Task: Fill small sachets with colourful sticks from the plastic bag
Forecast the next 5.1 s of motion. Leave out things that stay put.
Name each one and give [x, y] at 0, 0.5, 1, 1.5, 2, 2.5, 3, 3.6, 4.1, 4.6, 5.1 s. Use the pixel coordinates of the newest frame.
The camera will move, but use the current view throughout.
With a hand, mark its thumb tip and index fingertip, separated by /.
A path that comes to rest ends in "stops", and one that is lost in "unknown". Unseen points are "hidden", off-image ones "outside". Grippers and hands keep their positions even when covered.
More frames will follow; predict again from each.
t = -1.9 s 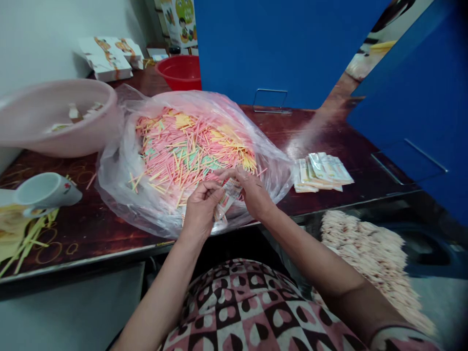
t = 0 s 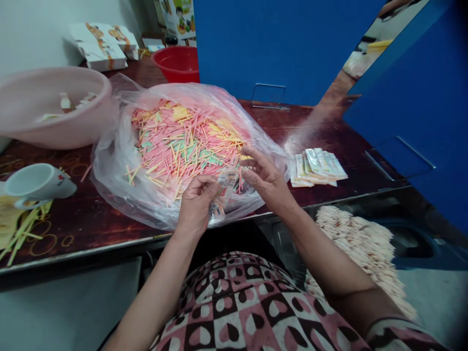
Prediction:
small clear printed sachet: [225, 185] [226, 186] [225, 183] [229, 184] [341, 150] [321, 160] [331, 162] stops
small clear printed sachet: hidden hidden hidden hidden [213, 206] [210, 207] [223, 201] [226, 211] [221, 205] stops
left hand: [225, 184]/[214, 184] [230, 188]/[223, 183] [227, 188]/[213, 176] [229, 189]/[220, 185] [212, 207]/[212, 202] [207, 199]/[207, 200] [225, 205]/[220, 187] [228, 208]/[227, 210] [216, 204]/[218, 207] stops
right hand: [235, 176]/[229, 166] [236, 176]/[230, 172] [236, 167]/[237, 170] [231, 180]/[235, 188] [342, 145]/[338, 150] [328, 152]/[325, 143] [234, 203]/[230, 209] [234, 201]/[240, 214] [255, 169]/[250, 175] [249, 166]/[250, 171] [258, 181]/[247, 186]

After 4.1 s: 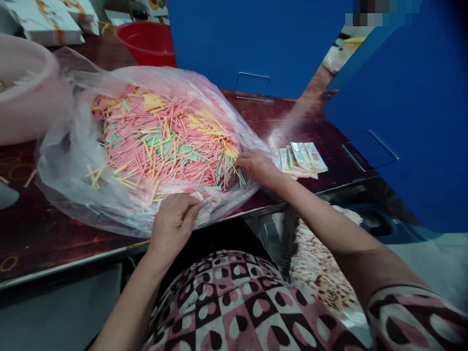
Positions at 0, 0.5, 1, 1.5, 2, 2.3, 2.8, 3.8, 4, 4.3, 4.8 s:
small clear printed sachet: [204, 206] [203, 204] [202, 205] [201, 206] [200, 206] [201, 206] [193, 204] [200, 197] [202, 196] [199, 199] [199, 199]
bunch of green sticks: hidden hidden hidden hidden hidden [225, 179] [224, 159] [251, 132] [241, 146] [232, 157] [235, 159]
left hand: [199, 205]/[201, 209] [197, 203]/[200, 207] [197, 203]/[199, 207] [197, 204]/[199, 208] [197, 204]/[199, 207] [198, 204]/[200, 206] [192, 196]/[188, 196] [202, 190]/[191, 191] [204, 189]/[192, 191] [203, 189]/[191, 190] [200, 190]/[190, 190]
right hand: [241, 165]/[235, 171] [234, 162]/[235, 167] [244, 177]/[233, 182] [232, 166]/[221, 170] [228, 169]/[222, 168] [226, 169]/[221, 171] [226, 163]/[223, 166] [236, 134]/[228, 145] [227, 145]/[219, 152] [222, 155]/[206, 158] [229, 155]/[218, 158]

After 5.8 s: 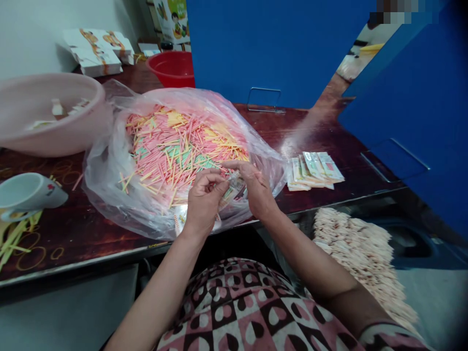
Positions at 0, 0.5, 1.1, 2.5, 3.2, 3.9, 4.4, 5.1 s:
small clear printed sachet: [231, 191] [235, 192] [227, 178] [322, 166] stops
small clear printed sachet: hidden hidden hidden [203, 210] [215, 216] [214, 210] [214, 209] [209, 207]
bunch of green sticks: [234, 190] [235, 196] [227, 183] hidden hidden hidden hidden hidden
bunch of yellow sticks: hidden hidden hidden hidden hidden hidden [240, 153] [244, 171]
left hand: [230, 183]/[224, 183] [232, 186]/[226, 187] [229, 188]/[218, 175] [204, 206]/[207, 206] [215, 208]/[217, 202] [210, 205]/[212, 208] [209, 204]/[211, 205] [206, 202]/[202, 202]
right hand: [243, 163]/[224, 166] [244, 163]/[234, 147] [229, 179]/[231, 183] [241, 190]/[237, 197] [217, 205]/[224, 215] [248, 162]/[242, 166] [241, 163]/[237, 165] [239, 171]/[250, 176]

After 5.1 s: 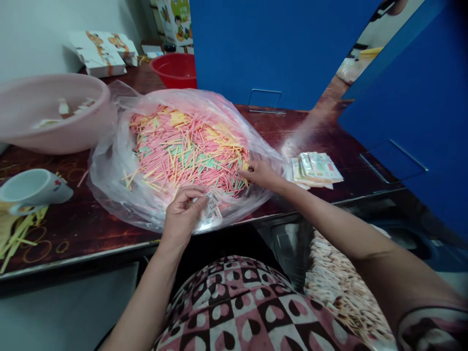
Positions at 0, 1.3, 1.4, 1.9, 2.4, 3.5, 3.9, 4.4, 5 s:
small clear printed sachet: [211, 203] [211, 204] [222, 205] [232, 198] [232, 195] [222, 193] [223, 195] [225, 197] [225, 199]
bunch of yellow sticks: [244, 170] [245, 167] [242, 170] [237, 173] [243, 174] [253, 174] [253, 179] [252, 169] [247, 172]
left hand: [207, 199]/[203, 199] [211, 199]/[205, 200] [218, 199]/[214, 201] [231, 194]/[232, 201] [232, 190]/[228, 192] [222, 188]/[212, 187] [220, 190]/[214, 190] [226, 191]/[216, 190] [227, 193]/[218, 193]
right hand: [240, 169]/[250, 175] [239, 156]/[239, 167] [236, 159]/[236, 169] [230, 175]/[233, 183] [238, 169]/[234, 181] [236, 173]/[235, 175] [234, 178]/[236, 189] [258, 144]/[236, 158] [250, 147]/[227, 161]

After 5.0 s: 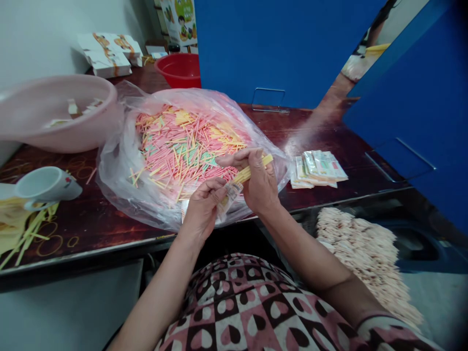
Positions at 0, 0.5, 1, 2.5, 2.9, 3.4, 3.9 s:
small clear printed sachet: [229, 196] [228, 195] [229, 192] [228, 200] [222, 189] [246, 179] [322, 161]
bunch of yellow sticks: [251, 170] [245, 177] [256, 178] [227, 200] [221, 194] [235, 186] hidden
left hand: [231, 190]/[222, 190] [230, 187]/[220, 191] [229, 188]/[219, 190] [227, 184]/[218, 186] [222, 181]/[211, 178] [233, 188]/[220, 175] unknown
right hand: [254, 144]/[232, 159] [243, 159]/[224, 172] [258, 159]/[238, 169] [228, 168]/[215, 159] [225, 180]/[230, 190] [241, 176]/[244, 188] [326, 158]/[324, 155]

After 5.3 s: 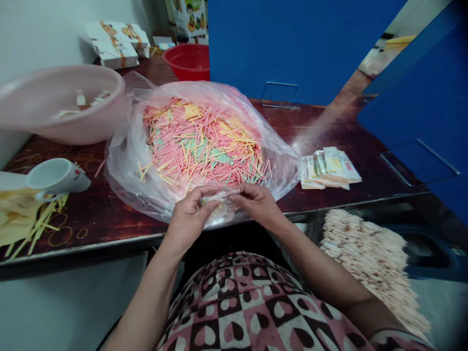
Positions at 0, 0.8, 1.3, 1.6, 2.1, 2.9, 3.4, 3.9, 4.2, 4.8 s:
small clear printed sachet: [220, 205] [220, 202] [221, 198] [217, 194] [212, 199] [215, 198] [228, 202] [224, 205] [223, 201] [219, 199]
bunch of pink sticks: hidden hidden hidden [222, 170] [239, 166] [252, 169] [237, 177] [230, 175] [258, 155] [254, 180]
left hand: [220, 201]/[217, 191] [211, 198]/[214, 202] [212, 196]/[215, 197] [209, 193]/[209, 196] [207, 194]/[203, 193] [216, 190]/[214, 184] [232, 186]/[236, 192] [241, 180]/[228, 193] [235, 175]/[230, 173] [220, 191]/[215, 191]
right hand: [226, 197]/[228, 199] [226, 172]/[222, 172] [222, 170]/[224, 172] [220, 171]/[224, 173] [230, 153]/[242, 164] [240, 163]/[246, 175] [224, 178]/[235, 186] [224, 183]/[213, 182] [252, 149]/[241, 161] [256, 184]/[250, 180]

